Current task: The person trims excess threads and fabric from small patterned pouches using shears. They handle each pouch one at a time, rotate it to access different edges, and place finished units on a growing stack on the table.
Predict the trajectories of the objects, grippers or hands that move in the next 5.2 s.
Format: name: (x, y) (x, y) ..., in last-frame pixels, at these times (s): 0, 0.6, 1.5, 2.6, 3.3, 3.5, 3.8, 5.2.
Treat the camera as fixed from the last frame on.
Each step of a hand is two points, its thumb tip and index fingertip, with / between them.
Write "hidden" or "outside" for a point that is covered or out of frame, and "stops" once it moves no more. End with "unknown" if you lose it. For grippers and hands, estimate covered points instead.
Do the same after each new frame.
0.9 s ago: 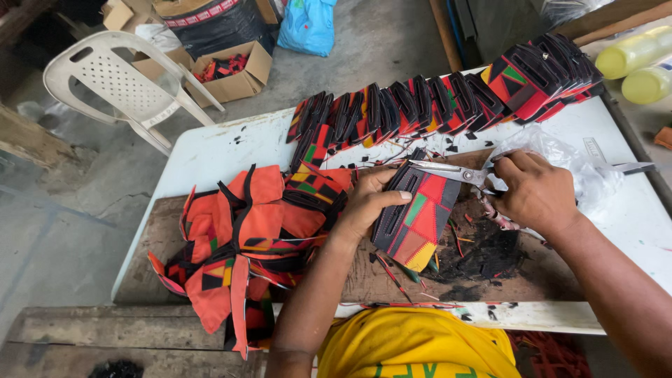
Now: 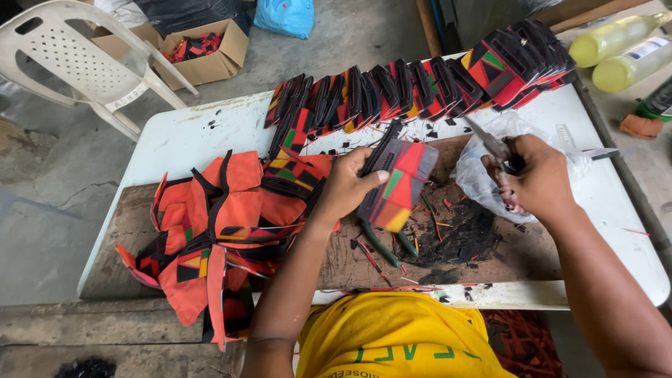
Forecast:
patterned zipper pouch: (397, 183) (365, 136) (368, 146) (363, 145) (370, 141) (366, 140) (361, 138) (380, 157)
large metal shears: (500, 153) (471, 183) (472, 173) (476, 166) (471, 172) (472, 172) (481, 168) (489, 166)
left hand: (390, 174)/(391, 158) (369, 161)/(379, 154) (381, 164)/(391, 154) (381, 161)/(388, 150) (385, 163)/(391, 153) (383, 159)/(388, 150) (377, 156)/(383, 148) (367, 158)/(369, 143)
right hand: (498, 164)/(511, 155) (494, 191)/(509, 176) (491, 171)/(513, 170) (501, 166)/(517, 159) (491, 178)/(503, 163) (492, 180)/(506, 164) (499, 174)/(517, 161) (474, 185)/(497, 174)

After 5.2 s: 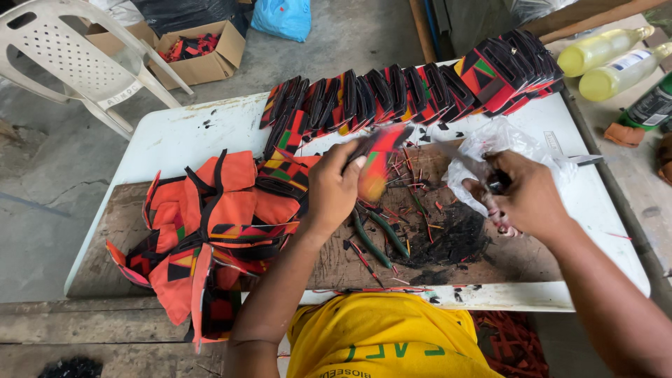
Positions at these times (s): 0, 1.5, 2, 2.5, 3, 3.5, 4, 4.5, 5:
patterned zipper pouch: (376, 160) (408, 152) (412, 150) (411, 149) (417, 149) (422, 152) (429, 158) (417, 157) (419, 156)
large metal shears: (481, 171) (458, 163) (462, 161) (461, 160) (462, 163) (464, 165) (469, 167) (465, 160) (461, 163)
left hand: (363, 160)/(365, 146) (397, 174)/(389, 140) (398, 175)/(390, 137) (399, 176)/(392, 143) (405, 175)/(399, 141) (410, 180)/(405, 146) (412, 168)/(415, 155) (410, 183)/(410, 156) (407, 176)/(407, 161)
right hand: (466, 189)/(489, 179) (429, 184)/(428, 177) (433, 184)/(434, 177) (432, 183)/(434, 176) (431, 184)/(440, 177) (428, 188)/(435, 180) (430, 189)/(450, 184) (430, 184)/(436, 179) (422, 195)/(431, 181)

